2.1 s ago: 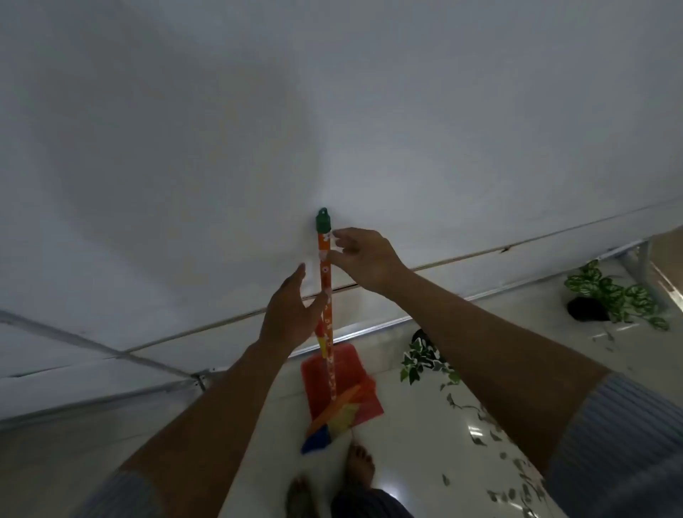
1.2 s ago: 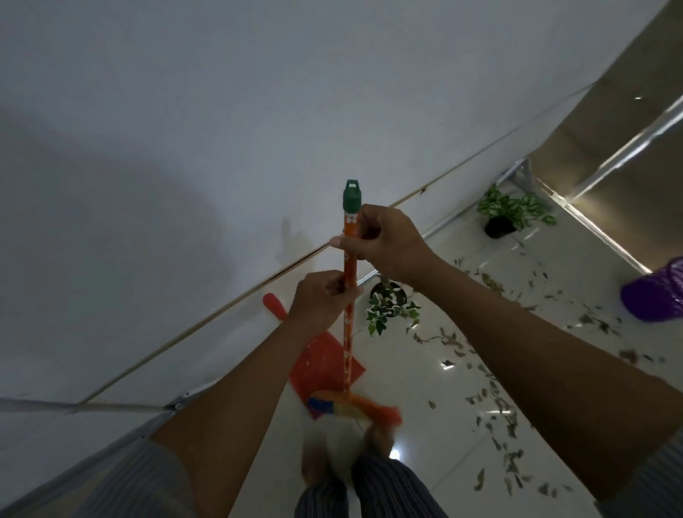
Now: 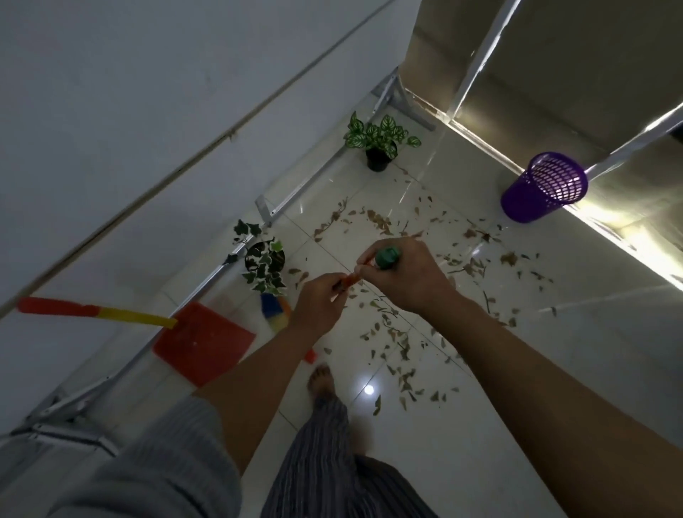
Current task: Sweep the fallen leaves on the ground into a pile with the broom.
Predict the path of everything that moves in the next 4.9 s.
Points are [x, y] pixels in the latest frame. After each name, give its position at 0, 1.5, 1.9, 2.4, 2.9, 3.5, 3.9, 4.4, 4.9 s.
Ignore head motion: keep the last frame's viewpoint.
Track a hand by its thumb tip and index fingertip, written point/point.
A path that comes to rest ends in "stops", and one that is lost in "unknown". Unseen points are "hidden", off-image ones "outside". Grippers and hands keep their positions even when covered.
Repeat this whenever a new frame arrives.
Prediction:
orange-handled broom with green cap: [326, 297] [411, 165] [400, 172] [417, 95] [410, 140] [427, 118] [489, 102] [544, 67] [532, 97]
dry fallen leaves: [411, 310] [468, 215] [442, 201] [453, 148] [437, 176] [453, 160] [510, 142] [547, 127] [540, 140]
left hand: [345, 290]/[347, 281] [418, 173]/[415, 164] [409, 182]/[412, 176] [423, 111]/[424, 103] [421, 152]/[423, 148] [430, 131]/[433, 126] [490, 117]/[491, 116] [539, 84]/[542, 83] [529, 109]/[524, 114]
right hand: [361, 267]/[361, 267] [456, 111]/[459, 121] [430, 127]/[430, 138] [466, 25]/[472, 37] [442, 103]/[442, 107] [457, 94]/[454, 90] [530, 61]/[526, 56] [589, 40]/[581, 39] [572, 69]/[566, 66]

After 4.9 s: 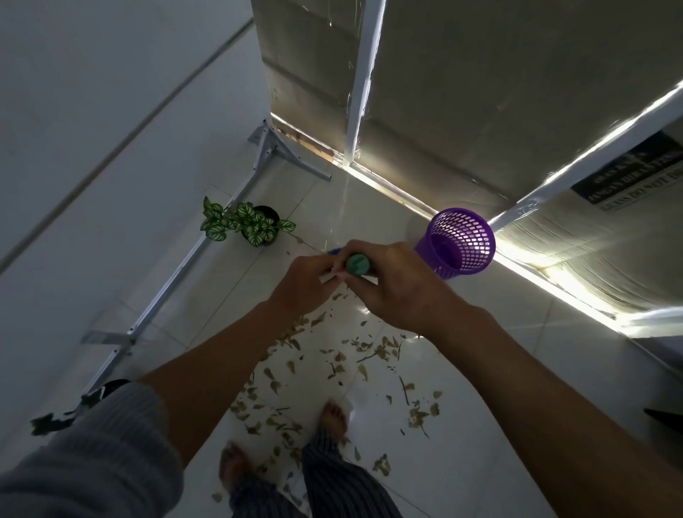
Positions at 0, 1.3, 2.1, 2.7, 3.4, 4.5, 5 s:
orange-handled broom with green cap: [326, 274] [327, 270] [324, 316] [299, 362] outside outside outside
dry fallen leaves: [326, 368] [325, 362] [329, 412] [307, 481] outside outside outside
left hand: [337, 275]/[331, 282] [344, 270]/[347, 266] [341, 312]/[342, 310] [327, 345]/[323, 332] [279, 482]/[276, 483] outside outside
right hand: [341, 275]/[335, 267] [338, 280]/[331, 268] [345, 317]/[343, 310] [326, 339]/[335, 339] outside outside outside

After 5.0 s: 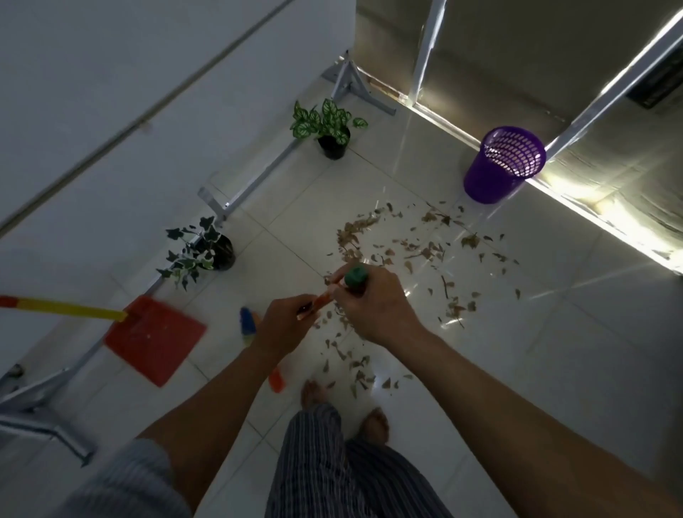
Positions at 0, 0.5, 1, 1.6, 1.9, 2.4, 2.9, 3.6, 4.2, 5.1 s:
orange-handled broom with green cap: [304, 312] [301, 306] [323, 384] [438, 335] [461, 359] [492, 343] [513, 344] [533, 273] [401, 251] [396, 240]
dry fallen leaves: [390, 262] [348, 323] [348, 319] [452, 317] [468, 315] [488, 304] [495, 305] [553, 292] [428, 223] [429, 210]
left hand: [318, 312]/[320, 302] [328, 301]/[330, 291] [340, 381]/[343, 375] [439, 326]/[436, 317] [460, 355]/[456, 342] [483, 332]/[477, 332] [504, 338]/[497, 331] [518, 269]/[519, 261] [404, 261]/[407, 254] [402, 254]/[404, 248]
right hand: [333, 285]/[331, 285] [314, 290]/[319, 282] [352, 339]/[354, 333] [497, 304]/[493, 297] [532, 314]/[528, 310] [540, 321]/[535, 313] [570, 306]/[565, 297] [629, 207]/[626, 191] [445, 231]/[450, 227] [444, 220]/[450, 216]

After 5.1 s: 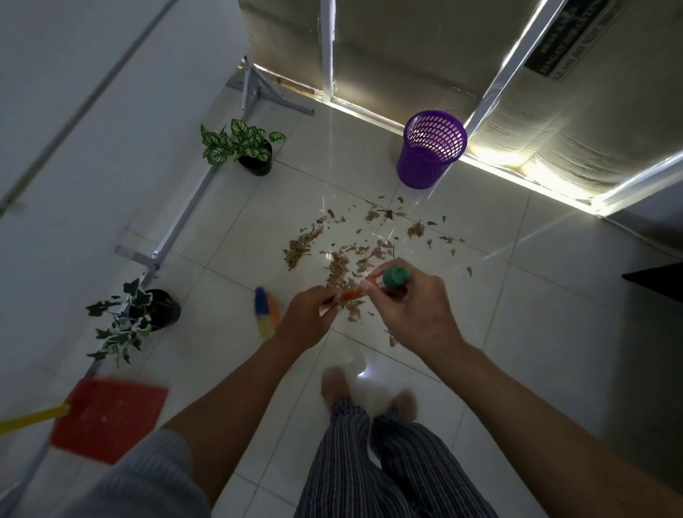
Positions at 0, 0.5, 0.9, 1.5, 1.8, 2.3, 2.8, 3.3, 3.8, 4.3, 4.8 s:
orange-handled broom with green cap: [326, 302] [352, 259] [323, 215] [338, 174] [335, 159] [361, 177] [395, 128] [404, 136] [420, 98] [428, 128] [456, 150]
dry fallen leaves: [352, 262] [372, 274] [347, 237] [342, 202] [340, 200] [351, 207] [379, 192] [378, 169] [381, 151] [383, 158] [404, 187]
left hand: [339, 305]/[340, 297] [358, 263]/[361, 259] [328, 229]/[334, 223] [354, 191]/[359, 187] [346, 179]/[351, 172] [373, 197]/[379, 195] [397, 152]/[406, 147] [405, 165]/[410, 165] [426, 128]/[435, 123] [429, 162]/[440, 159] [453, 178]/[459, 174]
right hand: [365, 285]/[370, 278] [411, 225]/[418, 220] [356, 212]/[362, 205] [372, 125]/[380, 128] [363, 139]/[373, 137] [383, 136]/[392, 142] [426, 111]/[434, 99] [433, 103]/[437, 106] [446, 81]/[454, 74] [462, 96]/[470, 95] [478, 143]/[486, 137]

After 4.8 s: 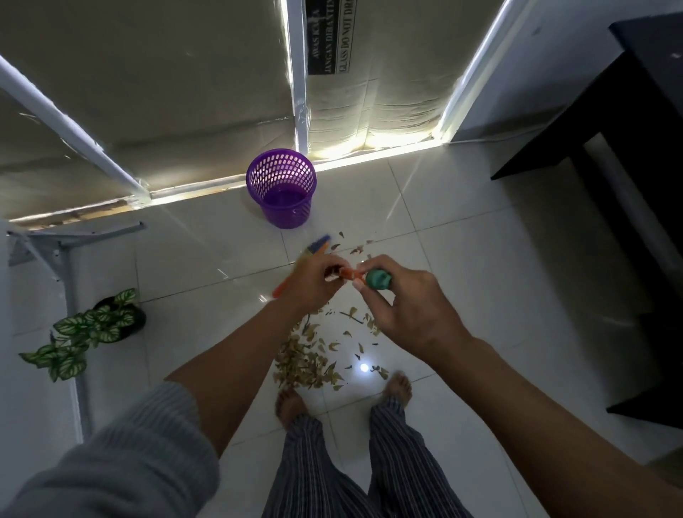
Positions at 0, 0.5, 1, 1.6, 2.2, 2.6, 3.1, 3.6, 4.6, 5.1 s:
orange-handled broom with green cap: [333, 272] [444, 224] [456, 209] [472, 191] [451, 215] [470, 194] [458, 247] [449, 218] [454, 302] [412, 377]
dry fallen leaves: [315, 352] [409, 325] [421, 302] [432, 283] [413, 290] [426, 292] [415, 322] [408, 325] [397, 396] [352, 441]
left hand: [345, 279]/[347, 273] [441, 233]/[446, 220] [447, 219]/[450, 219] [465, 206]/[471, 198] [447, 229]/[452, 225] [463, 206]/[465, 200] [452, 261]/[459, 261] [445, 227]/[448, 224] [454, 302]/[465, 306] [410, 371]/[412, 374]
right hand: [357, 285]/[359, 270] [513, 207]/[519, 188] [486, 208]/[482, 191] [522, 186]/[527, 171] [487, 200]/[487, 195] [524, 159]/[525, 152] [494, 228]/[491, 226] [493, 197]/[499, 186] [487, 300]/[494, 289] [451, 376]/[461, 372]

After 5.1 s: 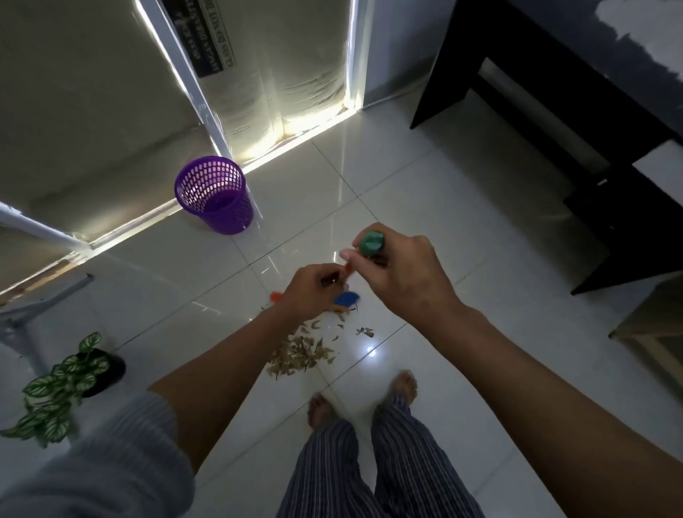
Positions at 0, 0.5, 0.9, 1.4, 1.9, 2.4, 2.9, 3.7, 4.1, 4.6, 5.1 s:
orange-handled broom with green cap: [335, 279] [370, 278] [369, 323] [450, 323] [434, 353] [351, 331] [376, 258] [329, 241] [302, 269] [213, 283] [170, 344]
dry fallen leaves: [299, 347] [310, 346] [303, 351] [386, 411] [365, 395] [304, 391] [313, 341] [346, 342] [315, 347] [249, 368] [215, 409]
left hand: [345, 284]/[346, 286] [384, 278]/[387, 283] [380, 319]/[376, 327] [441, 299]/[432, 294] [420, 339]/[423, 345] [358, 314]/[354, 322] [370, 249]/[369, 256] [332, 238]/[321, 229] [310, 270]/[306, 275] [224, 282]/[225, 286] [202, 329]/[196, 339]
right hand: [343, 249]/[358, 248] [372, 263]/[388, 255] [373, 289]/[382, 285] [470, 273]/[458, 245] [421, 324]/[409, 303] [337, 293]/[332, 274] [361, 237]/[343, 208] [332, 207]/[315, 187] [323, 257]/[309, 261] [221, 279]/[201, 285] [156, 333]/[137, 342]

